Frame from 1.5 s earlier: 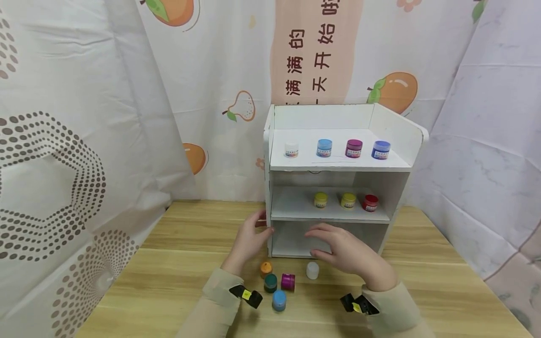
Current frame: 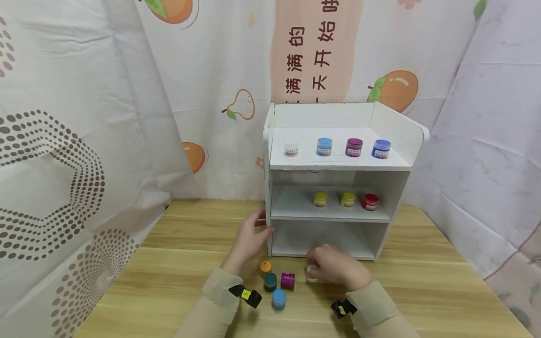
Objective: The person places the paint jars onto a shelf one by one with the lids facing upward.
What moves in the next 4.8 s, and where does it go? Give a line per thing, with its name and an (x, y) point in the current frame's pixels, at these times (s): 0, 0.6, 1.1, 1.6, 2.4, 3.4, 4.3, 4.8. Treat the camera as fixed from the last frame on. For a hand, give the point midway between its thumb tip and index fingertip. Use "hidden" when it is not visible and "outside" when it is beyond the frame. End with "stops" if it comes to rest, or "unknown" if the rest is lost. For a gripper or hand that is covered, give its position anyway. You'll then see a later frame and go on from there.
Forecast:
white paint jar: (312, 273) (313, 275) (313, 275) (312, 276) (312, 276) (312, 271) (314, 256) (309, 225)
right hand: (317, 275) (317, 277) (320, 279) (317, 272) (316, 280) (317, 274) (318, 259) (314, 228)

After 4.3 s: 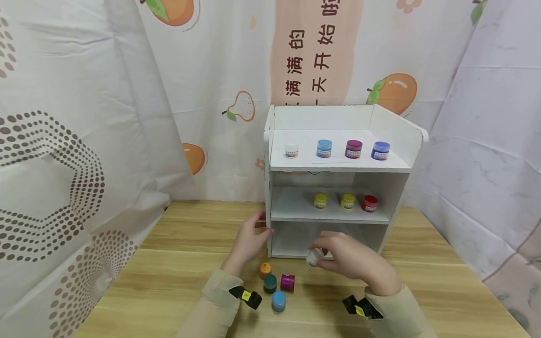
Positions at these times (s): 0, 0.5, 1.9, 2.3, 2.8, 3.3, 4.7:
white paint jar: (314, 257) (310, 226) (288, 199) stops
right hand: (318, 260) (314, 229) (291, 201) (290, 202) (290, 202) (292, 202) (299, 260)

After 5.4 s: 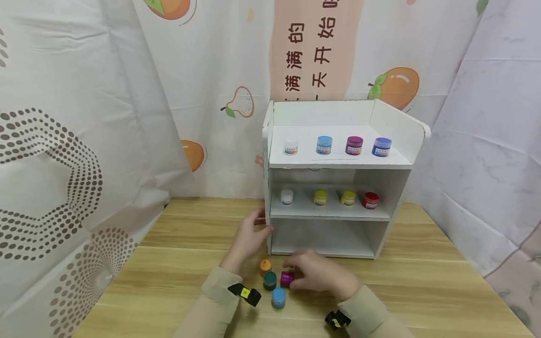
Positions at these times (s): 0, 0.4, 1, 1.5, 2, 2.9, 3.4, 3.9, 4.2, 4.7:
magenta paint jar: (287, 279) (287, 279) (293, 270) (306, 268) (308, 273) stops
right hand: (291, 280) (289, 283) (294, 276) (306, 272) (308, 278) (312, 268) (309, 278) stops

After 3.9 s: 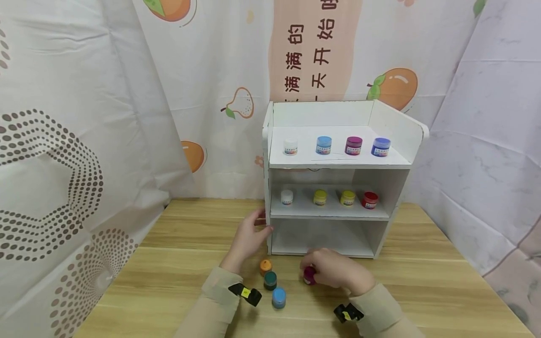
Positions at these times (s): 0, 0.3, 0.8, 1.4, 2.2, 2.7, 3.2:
magenta paint jar: (309, 275) (309, 276) (310, 275) (309, 274) (310, 274) (311, 269) (325, 255)
right hand: (313, 278) (313, 273) (313, 276) (314, 271) (312, 278) (312, 274) (326, 258)

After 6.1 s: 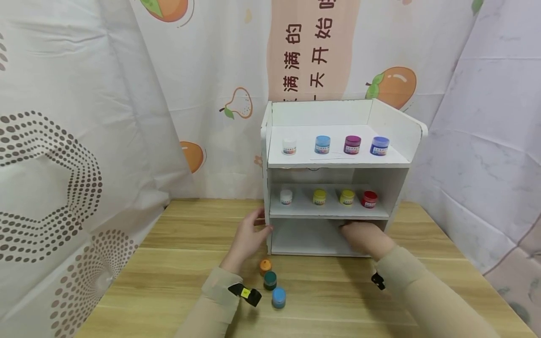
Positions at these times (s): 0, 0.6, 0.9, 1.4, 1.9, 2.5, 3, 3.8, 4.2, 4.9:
light blue paint jar: (279, 298) (279, 298) (279, 298) (279, 298) (278, 298) (292, 287) (305, 279) (308, 279) stops

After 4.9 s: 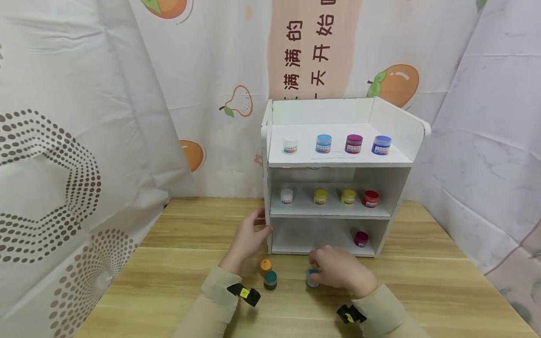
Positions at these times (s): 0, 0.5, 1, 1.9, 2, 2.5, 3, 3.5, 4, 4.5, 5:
light blue paint jar: (313, 279) (313, 278) (316, 272) (338, 246) (338, 244) (338, 236) stops
right hand: (318, 279) (317, 284) (320, 278) (341, 248) (342, 246) (343, 240) (344, 241) (344, 238) (341, 236) (352, 239) (416, 192)

